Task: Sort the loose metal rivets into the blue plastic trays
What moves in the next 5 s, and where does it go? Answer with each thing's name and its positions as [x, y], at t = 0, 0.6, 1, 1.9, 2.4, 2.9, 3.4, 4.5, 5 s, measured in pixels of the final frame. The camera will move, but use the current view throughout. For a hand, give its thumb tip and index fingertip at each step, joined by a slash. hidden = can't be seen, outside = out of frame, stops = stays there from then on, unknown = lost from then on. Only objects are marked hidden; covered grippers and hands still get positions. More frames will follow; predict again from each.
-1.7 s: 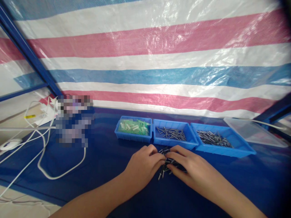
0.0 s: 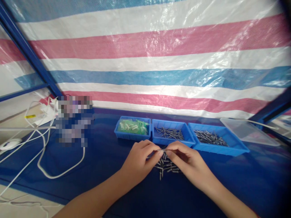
left hand: [161, 152]/[162, 155] [163, 169]/[163, 159] [161, 163]/[162, 162] [157, 158]/[154, 156] [156, 155]/[153, 156] [159, 152]/[158, 154] [163, 157]/[162, 157] [165, 188]/[160, 152] [146, 164]/[148, 159]
right hand: [167, 152]/[166, 156] [212, 127]/[211, 128] [176, 147]/[173, 145] [165, 158]/[160, 155] [165, 156]/[160, 153] [166, 150]/[165, 149] [167, 152]/[164, 153] [188, 155]/[190, 156] [177, 168]/[177, 165]

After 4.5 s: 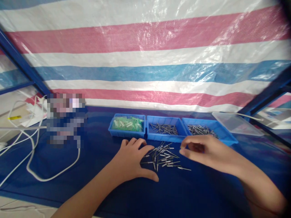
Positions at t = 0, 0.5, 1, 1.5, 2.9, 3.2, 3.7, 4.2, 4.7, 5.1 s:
silver metal rivet: hidden hidden hidden hidden hidden hidden [159, 141] [157, 140] [197, 126] hidden
left hand: [159, 183]/[154, 148] [140, 161]/[142, 156] [147, 150]/[149, 151] [153, 152]/[152, 153] [158, 152]/[155, 152] [157, 144]/[156, 145] [156, 143]/[158, 147] [156, 144]/[156, 142] [160, 163]/[159, 155] [157, 157]/[155, 155]
right hand: [181, 149]/[182, 150] [170, 163]/[171, 159] [156, 153]/[155, 151] [158, 149]/[156, 151] [164, 143]/[167, 151] [159, 153]/[156, 153] [162, 142]/[160, 142] [163, 143]/[160, 144] [189, 126]/[191, 124] [165, 148]/[162, 151]

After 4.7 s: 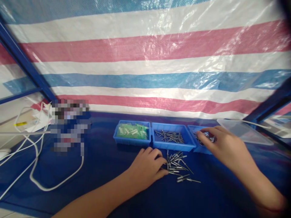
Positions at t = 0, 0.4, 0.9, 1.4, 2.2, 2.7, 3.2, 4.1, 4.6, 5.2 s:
silver metal rivet: hidden hidden hidden [168, 152] [176, 142] hidden hidden hidden hidden hidden
left hand: [168, 174]/[167, 164] [165, 167]/[163, 164] [166, 155]/[167, 157] [167, 156]/[167, 158] [169, 161]/[168, 151] [169, 170]/[168, 166] [167, 158]/[170, 160] [163, 149]/[165, 152] [170, 173]/[175, 172] [167, 171]/[167, 170]
right hand: [198, 135]/[200, 133] [175, 158]/[171, 161] [169, 157]/[167, 162] [171, 153]/[169, 154] [182, 147]/[180, 147] [207, 134]/[210, 133] [176, 155]/[173, 155] [171, 150]/[172, 153] [209, 129]/[208, 129] [173, 161]/[170, 163]

